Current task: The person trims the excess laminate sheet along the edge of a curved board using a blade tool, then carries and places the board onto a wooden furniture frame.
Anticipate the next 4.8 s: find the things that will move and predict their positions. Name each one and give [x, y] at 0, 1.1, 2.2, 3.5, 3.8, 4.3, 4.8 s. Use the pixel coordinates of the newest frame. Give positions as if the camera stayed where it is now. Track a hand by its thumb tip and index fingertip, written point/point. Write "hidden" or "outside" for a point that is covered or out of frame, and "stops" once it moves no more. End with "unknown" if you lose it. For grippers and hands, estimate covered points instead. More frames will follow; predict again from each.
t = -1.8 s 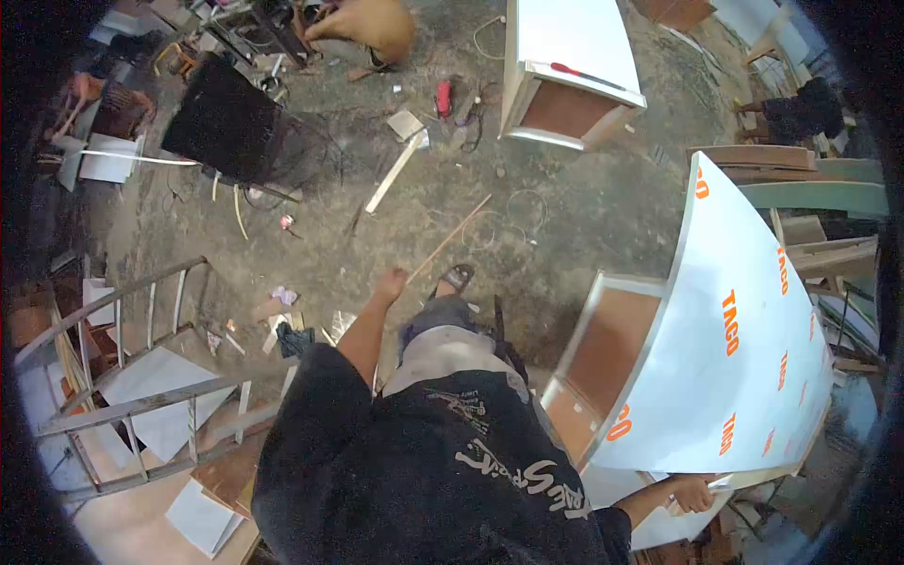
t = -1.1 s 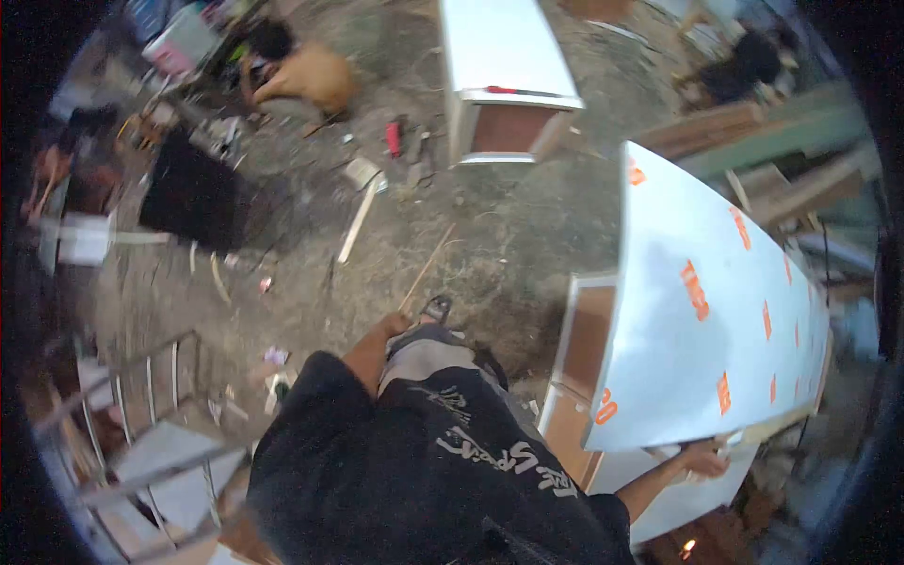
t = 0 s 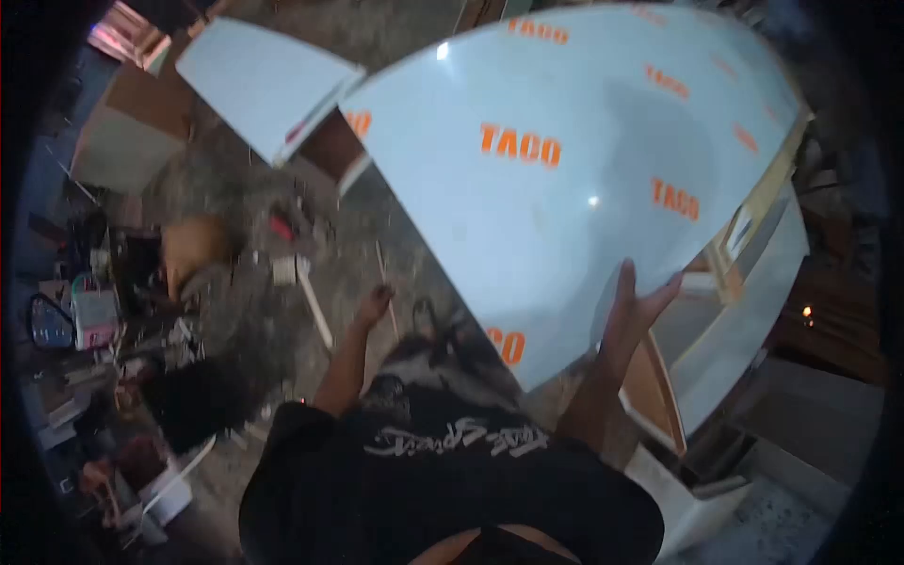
white TACO laminate sheet: [621, 120] [620, 124] [628, 100] outside outside [532, 49] [628, 98]
left hand: [392, 291]/[387, 287] [349, 170]/[356, 164] [405, 74]/[395, 85] [337, 111]/[327, 107] [352, 100]/[343, 95] [374, 66]/[368, 62] [401, 76]/[376, 82]
right hand: [630, 264]/[676, 268] [639, 262]/[678, 273] [640, 267]/[685, 282] [429, 303]/[441, 321] [439, 297]/[446, 312] [485, 340]/[493, 344] [500, 367]/[500, 367]

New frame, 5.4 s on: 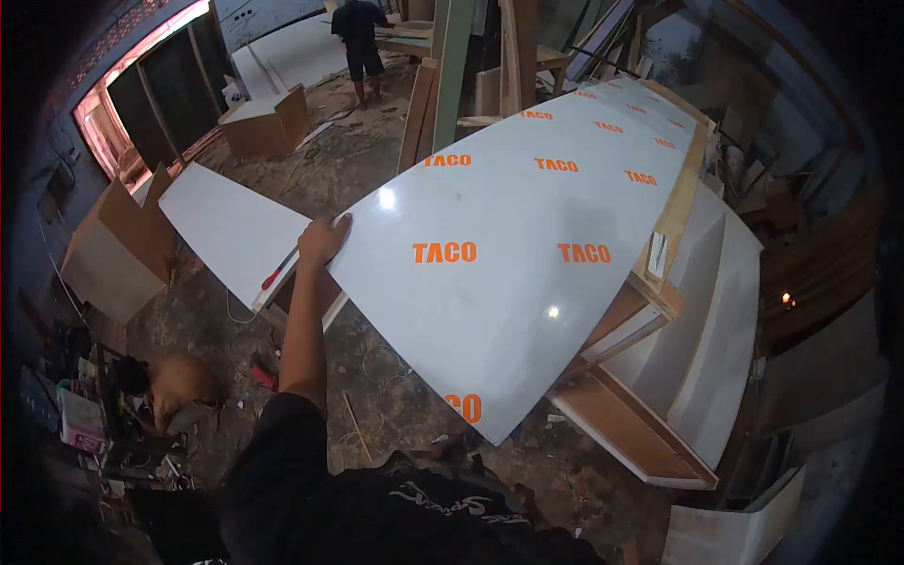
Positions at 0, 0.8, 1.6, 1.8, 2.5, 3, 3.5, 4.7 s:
white TACO laminate sheet: [544, 191] [547, 178] [538, 171] [547, 175] [540, 175] [540, 178] [540, 177] [553, 175]
right hand: [514, 477]/[512, 479] [514, 436]/[505, 440] [589, 340]/[592, 333] [586, 340]/[588, 333] [590, 341]/[582, 335] [584, 340]/[572, 326] [578, 342]/[568, 325] [593, 336]/[575, 335]

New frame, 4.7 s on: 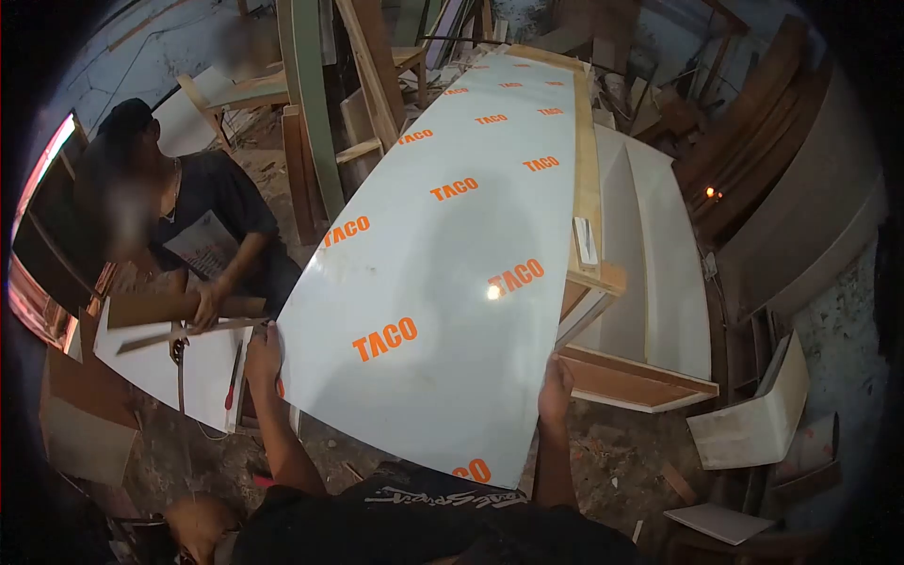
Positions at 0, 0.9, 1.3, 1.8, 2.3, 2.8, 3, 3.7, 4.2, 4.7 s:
right hand: [555, 354]/[537, 358] [557, 357]/[540, 356] [552, 354]/[537, 360] [554, 355]/[536, 355] [553, 356]/[537, 357] [554, 357]/[536, 354] [555, 357]/[541, 359] [567, 333]/[578, 337] [574, 256]/[605, 252] [575, 265]/[611, 250]

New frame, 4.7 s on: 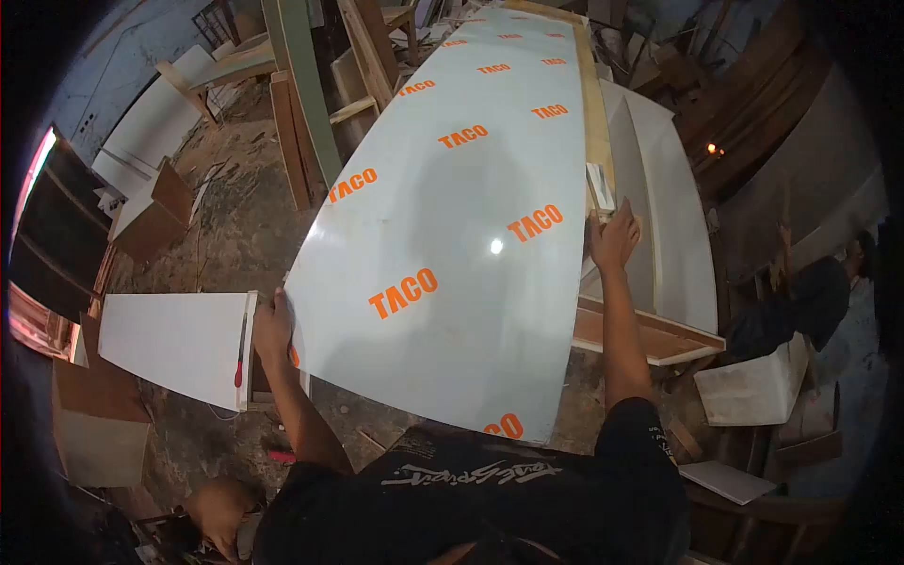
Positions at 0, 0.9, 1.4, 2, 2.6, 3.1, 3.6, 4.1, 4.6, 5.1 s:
white TACO laminate sheet: [463, 167] [395, 184] [312, 166] [346, 122] [447, 83] [439, 26] [472, 21] [489, 25] stops
left hand: [278, 289]/[277, 300] [274, 318]/[281, 312] [273, 321]/[287, 318] [274, 295]/[281, 302] [336, 135]/[336, 141] [410, 57]/[420, 65] [457, 35]/[455, 37] [475, 21]/[471, 17] [497, 11]/[496, 5] [499, 11]/[500, 5]
right hand: [592, 212]/[628, 197] [610, 232]/[618, 224] [561, 219]/[597, 227] [572, 235]/[603, 255] [584, 247]/[604, 268] [539, 103]/[558, 99] [577, 95]/[585, 101] [594, 115]/[595, 123] stops

